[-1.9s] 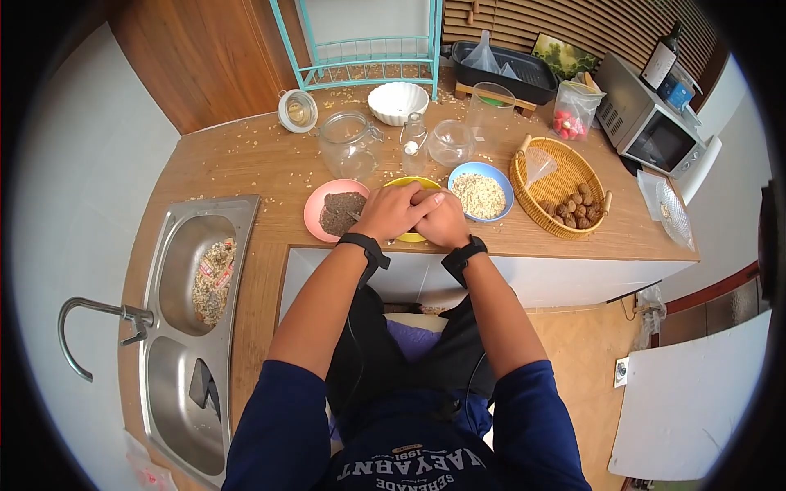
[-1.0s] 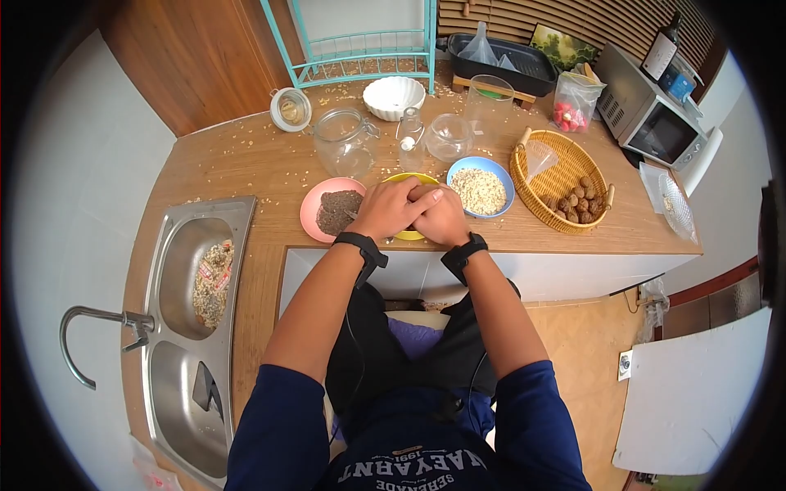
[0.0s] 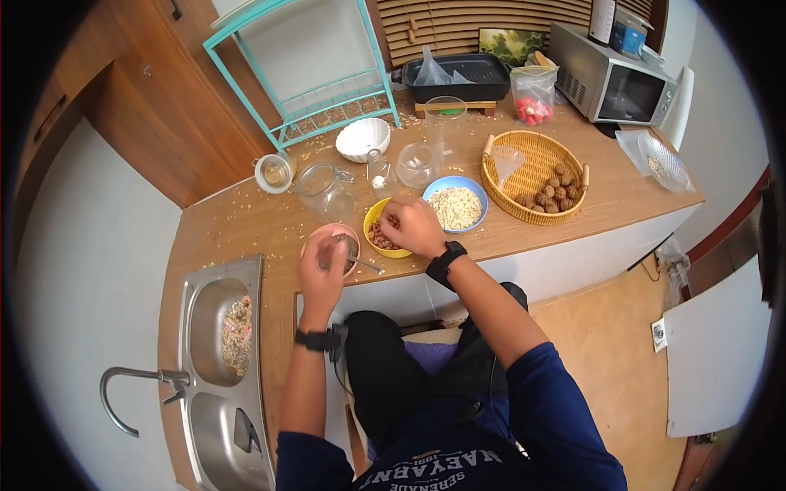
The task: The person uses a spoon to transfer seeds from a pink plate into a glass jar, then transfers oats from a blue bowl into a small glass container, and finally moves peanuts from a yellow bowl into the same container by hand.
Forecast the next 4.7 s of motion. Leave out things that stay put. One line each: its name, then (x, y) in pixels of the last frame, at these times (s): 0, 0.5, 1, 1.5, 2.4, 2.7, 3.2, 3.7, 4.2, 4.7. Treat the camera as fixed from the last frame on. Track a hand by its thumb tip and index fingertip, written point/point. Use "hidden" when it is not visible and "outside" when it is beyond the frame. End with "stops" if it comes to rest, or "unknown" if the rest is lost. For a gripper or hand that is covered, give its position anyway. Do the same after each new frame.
metal spoon: (362, 263) (351, 262) (307, 276) (300, 273) (276, 217) (283, 190) (299, 192) (293, 266) (305, 275) (297, 271)
left hand: (348, 247)/(337, 236) (375, 276)/(365, 258) (300, 289)/(305, 283) (280, 288)/(287, 282) (241, 241)/(251, 234) (250, 203)/(260, 200) (273, 213)/(277, 206) (269, 281)/(273, 277) (289, 287)/(298, 282) (281, 285)/(291, 279)
right hand: (384, 220)/(389, 219) (375, 248)/(378, 245) (350, 287)/(344, 265) (342, 280)/(338, 246) (341, 282)/(342, 251) (341, 282)/(341, 251) (342, 281)/(343, 246) (345, 277)/(350, 255) (349, 275)/(350, 262) (347, 274)/(351, 262)

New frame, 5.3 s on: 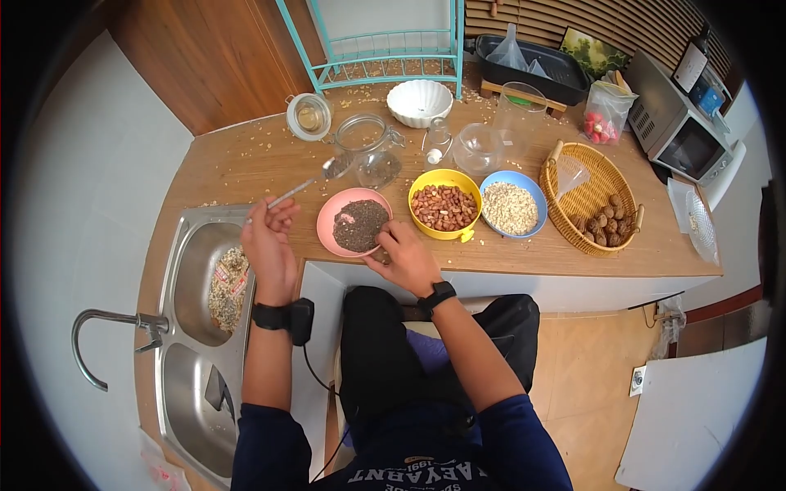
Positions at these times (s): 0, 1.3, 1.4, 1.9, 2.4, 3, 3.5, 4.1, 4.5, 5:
metal spoon: (298, 189) (306, 190) (307, 187) (310, 201) (338, 208) (319, 194) (309, 197) (315, 120) (357, 138) (330, 151)
left hand: (259, 202)/(272, 196) (296, 188)/(298, 191) (294, 186)/(298, 188) (291, 184)/(296, 194) (314, 190)/(323, 198) (284, 182)/(294, 186) (267, 192)/(278, 194) (290, 121)/(300, 121) (355, 109)/(351, 128) (343, 121)/(330, 135)
right hand: (370, 258)/(380, 243) (387, 254)/(381, 244) (389, 253)/(382, 243) (383, 249)/(382, 239) (379, 245)/(384, 236) (377, 244)/(384, 236) (375, 243)/(385, 238) (375, 245)/(386, 239) (375, 246)/(385, 241) (369, 261)/(384, 246)

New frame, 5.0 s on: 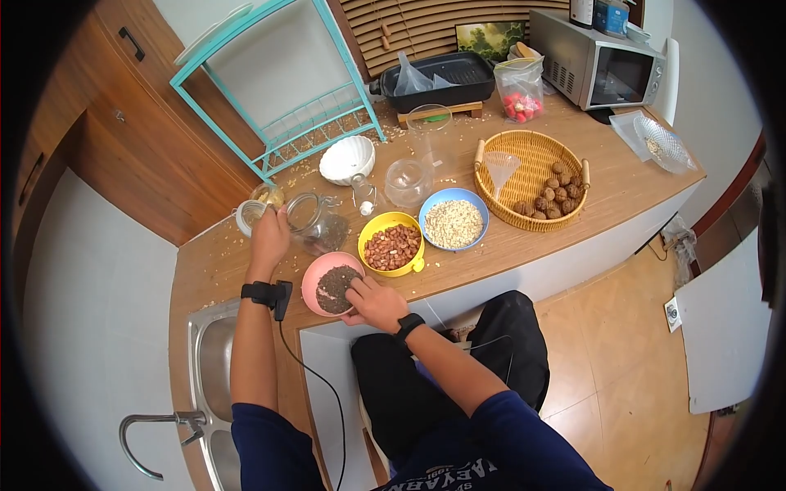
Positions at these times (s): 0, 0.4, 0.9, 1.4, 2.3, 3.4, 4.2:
metal spoon: (281, 236) (271, 249) (259, 263) (247, 278) (286, 299) (302, 300) (232, 282)
glass jar with hinged lid: (317, 222) (300, 235) (281, 255) (273, 272) stops
left hand: (283, 207)/(279, 221) (266, 225)/(261, 237) (245, 248)/(245, 258) (234, 265)/(238, 275) (264, 301)/(272, 302) (274, 305)/(287, 306) (204, 298)/(214, 297)
right hand: (345, 314)/(353, 298) (344, 316)/(353, 295) (340, 309)/(355, 287) (338, 307)/(351, 280) (344, 298)/(353, 284) (340, 309)/(346, 275) (339, 309)/(353, 290)

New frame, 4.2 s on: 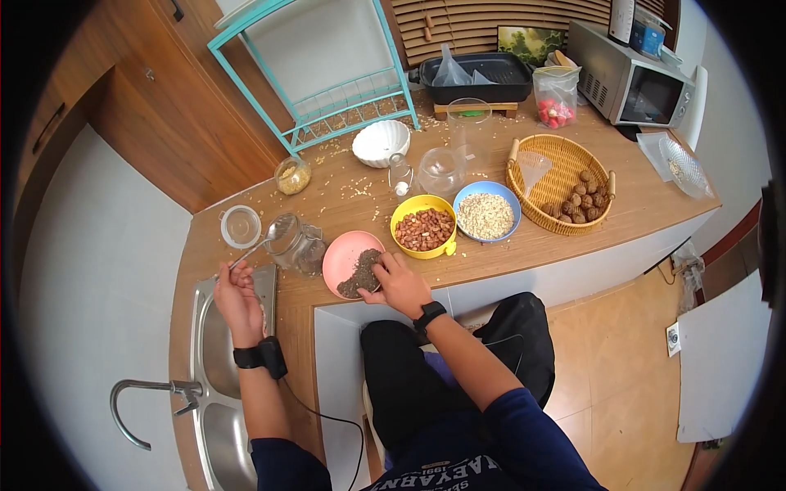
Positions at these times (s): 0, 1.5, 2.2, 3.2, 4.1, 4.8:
metal spoon: (252, 250) (343, 288) (346, 285) (348, 289) (336, 277) (324, 271)
glass jar with hinged lid: (296, 243) (296, 243) (298, 244) (352, 198) stops
left hand: (220, 264)/(231, 264) (327, 310)/(336, 317) (297, 246)/(277, 237) (313, 237)/(299, 222) (323, 281)/(325, 283) (316, 291)/(320, 280)
right hand: (361, 289)/(378, 271) (362, 287)/(373, 271) (361, 286)/(375, 275) (362, 290)/(376, 276) (372, 280)/(367, 258) (379, 278)/(370, 244)

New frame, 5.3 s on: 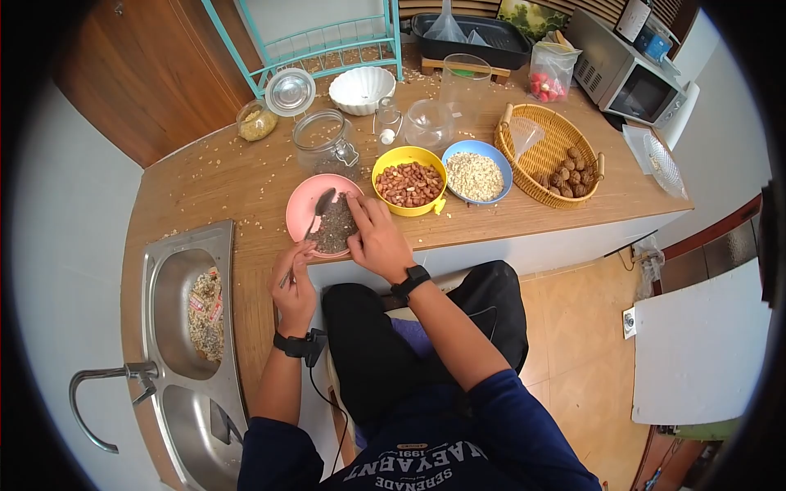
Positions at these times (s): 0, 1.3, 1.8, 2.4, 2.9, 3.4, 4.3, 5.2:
metal spoon: (308, 231) (283, 249) (292, 255) (293, 241) (263, 192) (275, 147) (330, 224) (309, 237)
left hand: (297, 255)/(304, 242) (273, 259)/(274, 254) (272, 250)/(283, 251) (271, 250)/(283, 244) (228, 205)/(241, 199) (261, 160)/(265, 151) (320, 248)/(324, 238) (300, 258)/(305, 249)
right hand: (354, 235)/(352, 193) (351, 237)/(350, 203) (353, 236)/(352, 201) (352, 228)/(355, 199) (347, 229)/(353, 228) (348, 233)/(352, 216) stops

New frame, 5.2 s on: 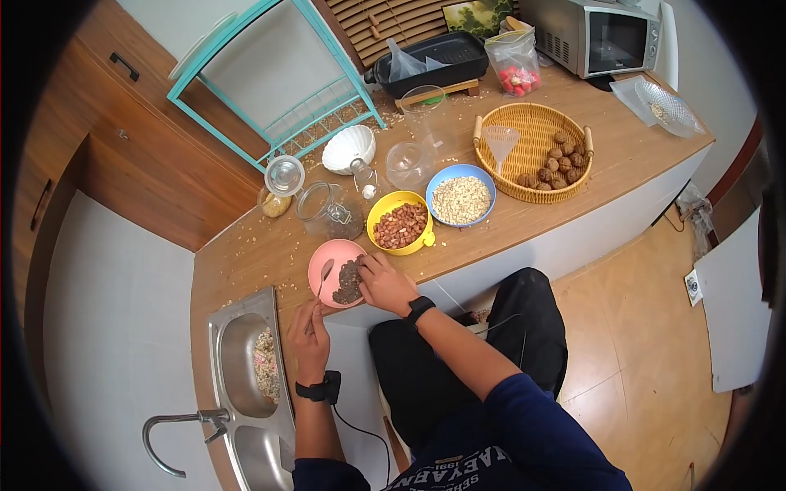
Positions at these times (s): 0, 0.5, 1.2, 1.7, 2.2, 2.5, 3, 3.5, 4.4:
metal spoon: (319, 291) (324, 296) (338, 283) (311, 297) (306, 309) (323, 305) (328, 290) (306, 284) (292, 272)
left hand: (315, 309)/(318, 301) (317, 315)/(320, 307) (333, 304)/(335, 293) (307, 309)/(311, 305) (288, 307)/(299, 310) (305, 308)/(316, 307) (312, 300)/(321, 292) (287, 297)/(297, 291) (275, 286)/(281, 276)
right hand: (360, 285)/(360, 271) (360, 285)/(361, 271) (361, 285)/(361, 272) (363, 282)/(362, 269) (361, 283)/(359, 269) (361, 282)/(358, 268) (360, 280)/(355, 256) stops

